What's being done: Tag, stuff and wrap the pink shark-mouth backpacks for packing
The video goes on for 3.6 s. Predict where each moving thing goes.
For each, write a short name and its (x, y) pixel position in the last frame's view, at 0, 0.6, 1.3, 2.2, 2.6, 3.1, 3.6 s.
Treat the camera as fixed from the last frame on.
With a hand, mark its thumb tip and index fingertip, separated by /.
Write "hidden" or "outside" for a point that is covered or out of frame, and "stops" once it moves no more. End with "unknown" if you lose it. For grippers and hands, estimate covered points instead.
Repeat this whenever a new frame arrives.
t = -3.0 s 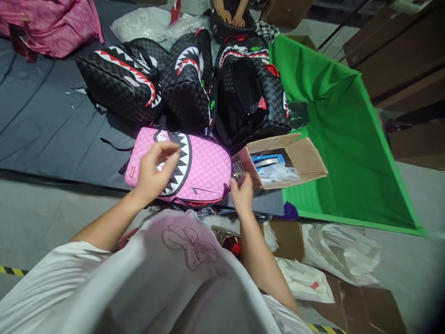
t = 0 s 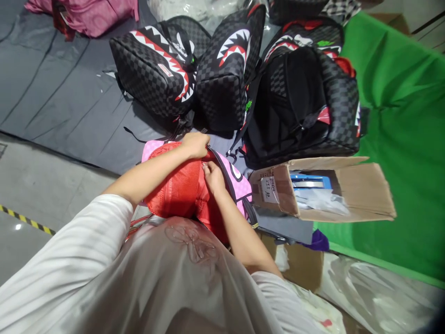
right hand: (204, 166)/(202, 166) (202, 174)/(202, 165) (203, 179)/(203, 171) stops

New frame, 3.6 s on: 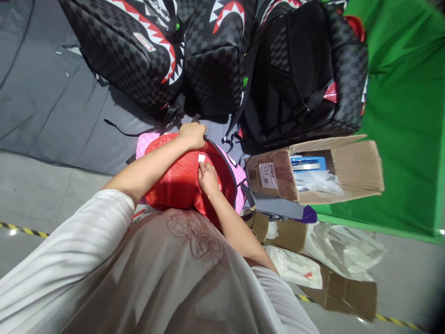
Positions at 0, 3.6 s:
pink shark-mouth backpack: (191, 173) outside
left hand: (201, 142)/(201, 135) outside

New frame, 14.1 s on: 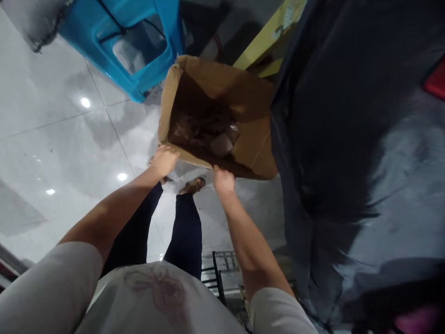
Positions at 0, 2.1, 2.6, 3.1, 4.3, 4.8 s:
open brown cardboard box: (219, 119) hidden hidden hidden (92, 239) outside
black and red hang tags: (222, 143) (222, 143) (222, 143) hidden outside outside
left hand: (177, 162)/(177, 161) outside unknown

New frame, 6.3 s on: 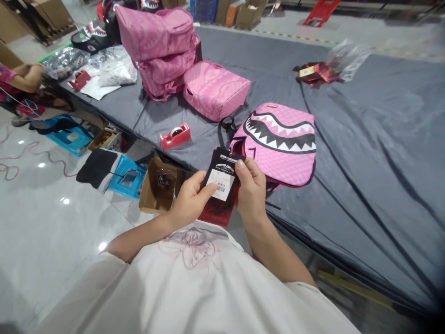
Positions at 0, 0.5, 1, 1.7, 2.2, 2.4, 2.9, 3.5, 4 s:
black and red hang tags: (221, 186) (225, 182) (218, 181) (219, 184) (219, 183) (219, 183) (220, 182) (221, 181) (247, 168)
left hand: (223, 182)/(221, 180) (226, 180)/(224, 177) (219, 179)/(216, 177) (219, 181)/(218, 179) (220, 181)/(217, 178) (220, 180)/(218, 179) (220, 180)/(218, 179) (222, 180)/(218, 179) (243, 169)/(235, 169)
right hand: (235, 160)/(232, 167) (239, 158)/(236, 168) (226, 162)/(225, 166) (227, 164)/(226, 171) (227, 164)/(226, 170) (227, 164)/(226, 170) (227, 164)/(226, 169) (228, 164)/(227, 169) (250, 151)/(245, 157)

